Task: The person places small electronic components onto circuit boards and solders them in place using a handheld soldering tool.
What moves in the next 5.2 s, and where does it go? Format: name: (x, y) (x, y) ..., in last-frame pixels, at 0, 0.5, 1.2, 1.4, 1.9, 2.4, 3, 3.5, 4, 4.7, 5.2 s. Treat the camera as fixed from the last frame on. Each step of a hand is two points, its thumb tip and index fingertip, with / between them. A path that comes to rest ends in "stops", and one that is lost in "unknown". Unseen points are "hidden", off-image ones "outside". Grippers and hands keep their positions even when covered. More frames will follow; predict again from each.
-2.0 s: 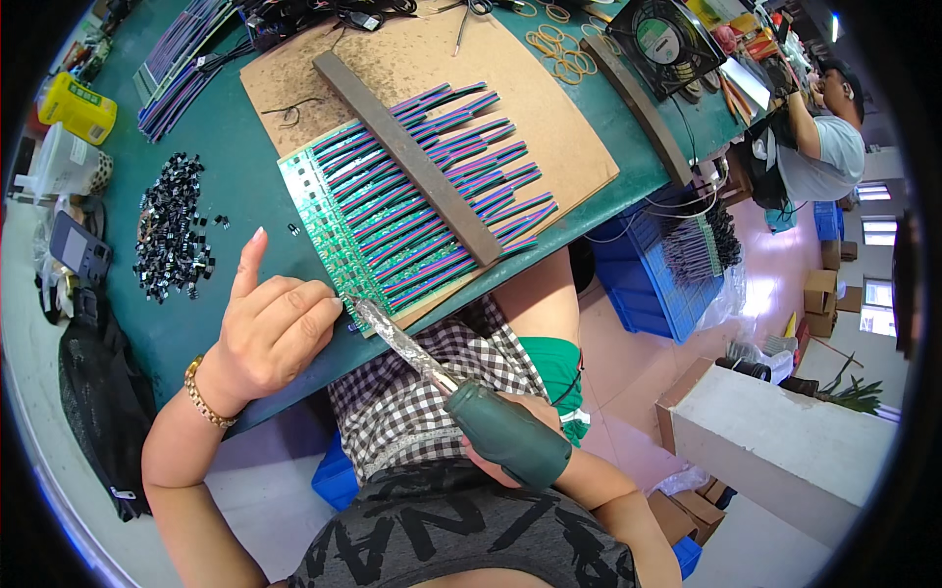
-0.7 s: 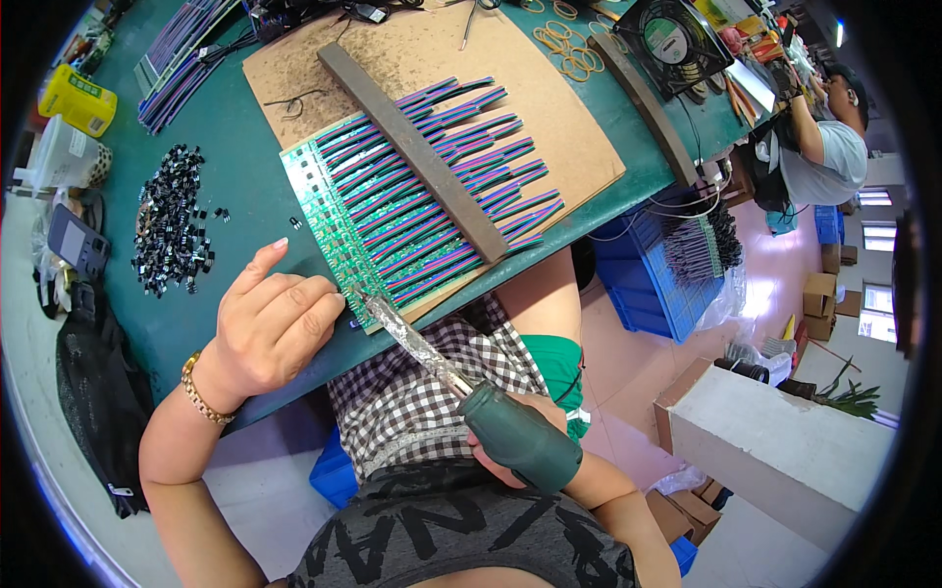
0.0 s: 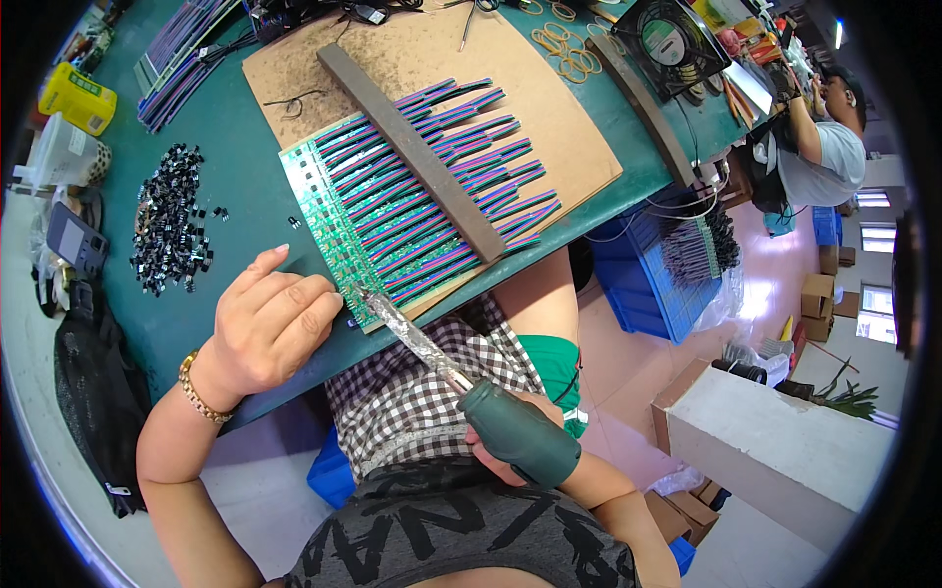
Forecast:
green soldering gun: (486, 406) (519, 383) (747, 181) (752, 67) (662, 40) (561, 342) (489, 392) (488, 395) (486, 398) (516, 383) (549, 338)
small black electronic component: (293, 222) (293, 222) hidden hidden hidden (335, 284) stops
left hand: (323, 306)/(331, 297) (318, 301)/(331, 298) (278, 237)/(278, 229) (269, 242)/(269, 237) (285, 257)/(282, 247) (320, 301)/(324, 285) (321, 308)/(323, 294) (324, 300)/(324, 288) (323, 298)/(322, 288) unknown
right hand: (466, 452)/(467, 419) (483, 425)/(479, 388) (683, 206)/(705, 163) (695, 82)/(712, 56) (633, 72)/(642, 61) (516, 374)/(507, 345) (473, 440)/(467, 401) (471, 442)/(464, 398) (473, 443)/(470, 402) (486, 438)/(473, 396) (514, 408)/(505, 355)

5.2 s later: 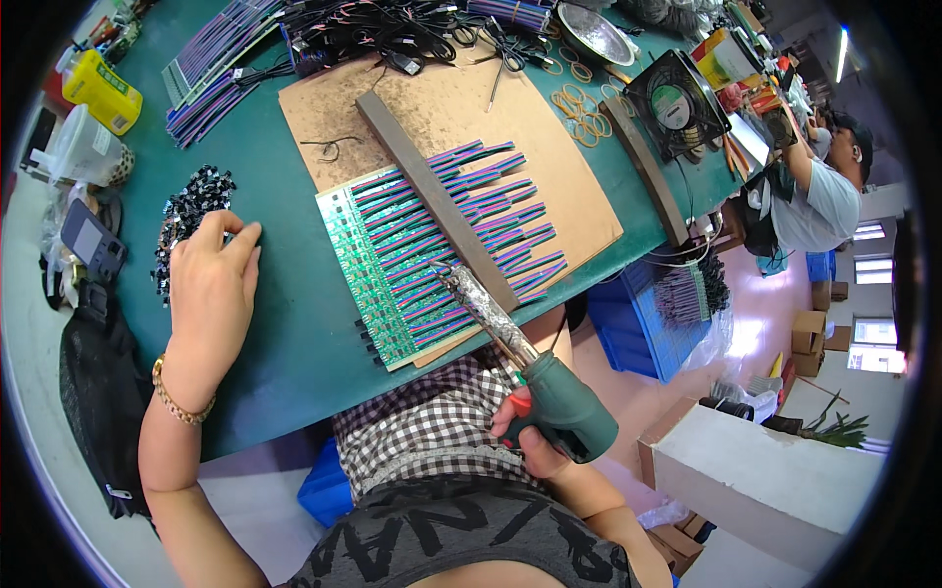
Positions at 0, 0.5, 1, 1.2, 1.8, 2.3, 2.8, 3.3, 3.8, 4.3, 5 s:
green soldering gun: (548, 378) (529, 378) (492, 395) (482, 394) (471, 402) (488, 409) (479, 410) (523, 391) (646, 387) (548, 403) (500, 361)
small black electronic component: (255, 235) (336, 289) (354, 307) (357, 306) (355, 307) (357, 307) (357, 309) (352, 311) (352, 311) (352, 311) hidden
left hand: (249, 250)/(254, 229) (317, 297)/(329, 287) (341, 320)/(348, 310) (340, 318)/(348, 307) (333, 316)/(346, 309) (336, 318)/(349, 309) (338, 319)/(350, 309) (338, 319)/(350, 308) (238, 251)/(240, 236) (250, 264)/(247, 259) (331, 287)/(337, 277)
right hand: (515, 437)/(508, 390) (499, 431)/(496, 411) (477, 441)/(469, 420) (474, 439)/(467, 422) (471, 437)/(456, 411) (474, 446)/(462, 415) (469, 449)/(463, 415) (491, 452)/(484, 404) (614, 438)/(618, 393) (536, 456)/(513, 409) (476, 413)/(474, 382)

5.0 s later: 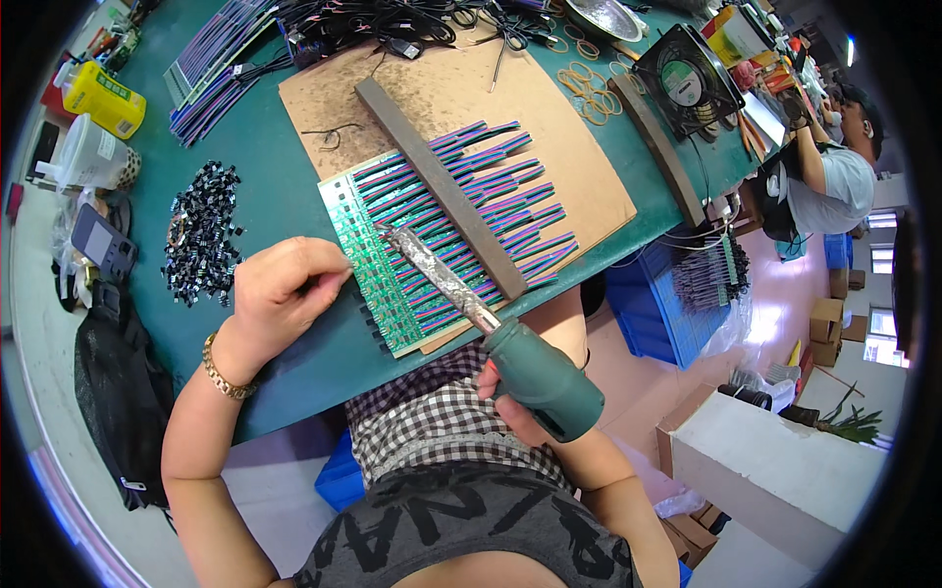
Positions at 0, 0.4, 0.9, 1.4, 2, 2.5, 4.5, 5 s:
green soldering gun: (511, 347) (509, 356) (488, 384) (482, 393) (485, 394) (484, 393) (494, 399) (500, 398)
left hand: (338, 275)/(342, 264) (339, 302)/(349, 286) (340, 295)/(347, 282) (342, 300)/(346, 283) (343, 299)/(346, 282) (343, 299)/(346, 284) (339, 305)/(346, 282) (340, 306)/(348, 283)
right hand: (487, 400)/(485, 369) (490, 412)/(478, 382) (479, 429)/(470, 396) (466, 440)/(467, 401) (471, 441)/(469, 402) (467, 441)/(468, 403) (471, 445)/(468, 408) (476, 444)/(473, 405)

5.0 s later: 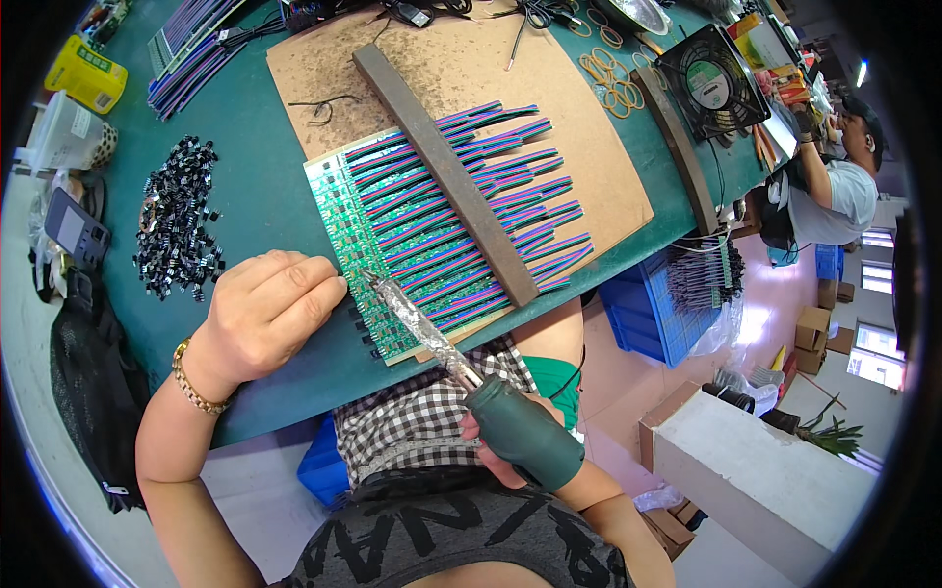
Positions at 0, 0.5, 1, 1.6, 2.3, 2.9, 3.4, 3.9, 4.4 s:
green soldering gun: (495, 401) (520, 385) (520, 378) (503, 355) (516, 366) (516, 369) (511, 376) (494, 388) (483, 381)
small black electronic component: hidden hidden hidden (320, 264) (335, 260) (341, 253) (339, 268) stops
left hand: (326, 304)/(336, 280) (327, 294)/(336, 283) (214, 207)/(213, 199) (311, 273)/(309, 257) (316, 280)/(327, 265) (318, 269)/(327, 258) (323, 273)/(324, 268) (321, 286)/(329, 273) (325, 282)/(330, 270)
right hand: (468, 448)/(466, 408) (481, 438)/(471, 398) (491, 431)/(484, 392) (478, 413)/(475, 380) (485, 413)/(487, 378) (481, 412)/(482, 380) (485, 414)/(484, 392) (476, 425)/(474, 408) (461, 430)/(463, 394)

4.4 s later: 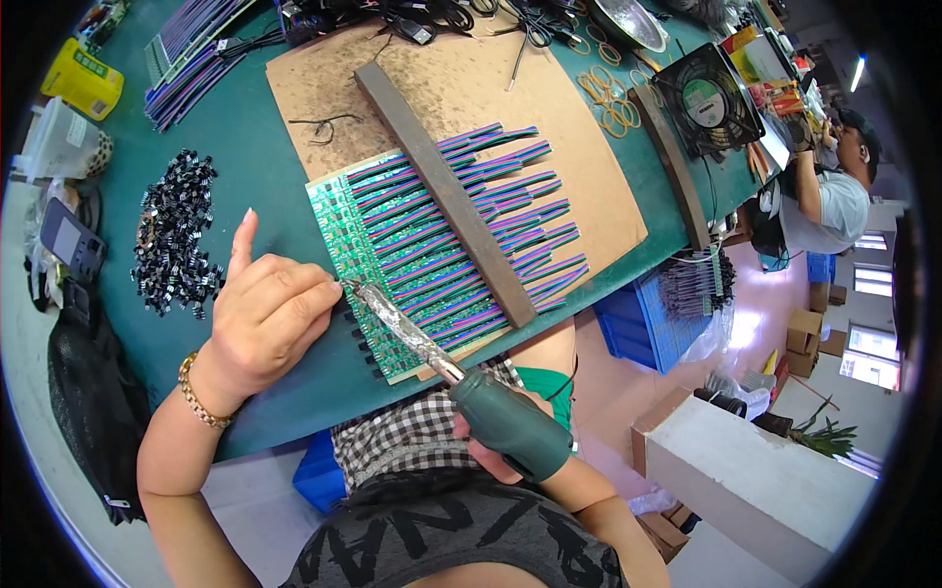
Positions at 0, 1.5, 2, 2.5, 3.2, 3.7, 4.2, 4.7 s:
green soldering gun: (478, 394) (487, 398) (492, 401) (497, 402) (710, 316) (841, 189) (686, 72) (734, 225)
right hand: (458, 440)/(460, 406) (464, 450)/(459, 410) (464, 450)/(459, 411) (470, 442)/(462, 415) (660, 358)/(676, 313) (794, 202)/(801, 163) (651, 90)/(661, 99) (692, 275)/(696, 234)

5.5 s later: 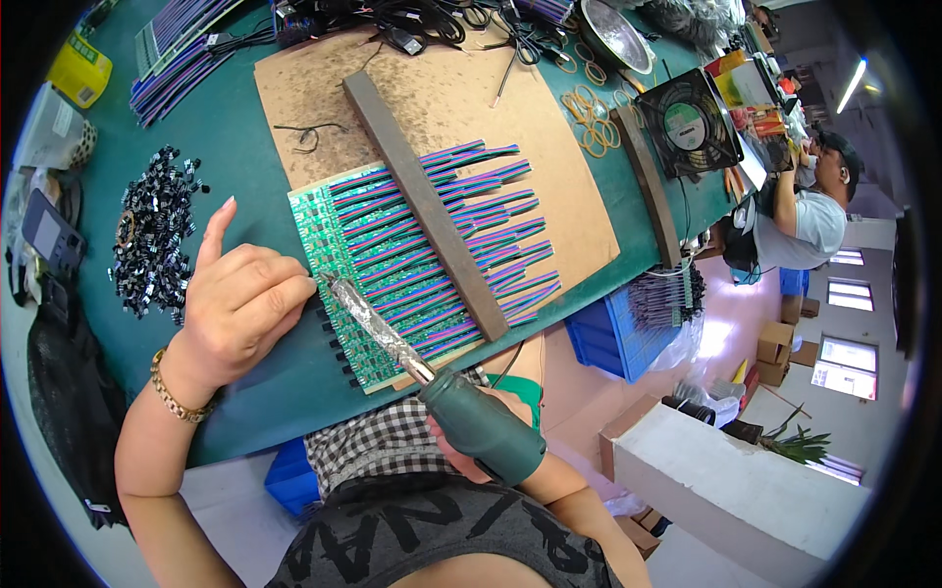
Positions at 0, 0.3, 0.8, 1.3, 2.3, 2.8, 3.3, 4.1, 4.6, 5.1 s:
green soldering gun: (449, 395) (449, 397) (449, 402) (452, 405) (514, 377) (495, 370) (481, 361) (449, 343) stops
small black electronic component: hidden hidden hidden hidden hidden (251, 247) (263, 249) (299, 261) (304, 259) (311, 262)
right hand: (433, 447)/(431, 402) (437, 434)/(431, 406) (441, 437)/(432, 404) (438, 438)/(432, 411) (467, 424)/(472, 378) (459, 409)/(463, 376) (446, 401)/(480, 343) (429, 397)/(435, 387) (431, 392)/(430, 383) (434, 396)/(439, 372)

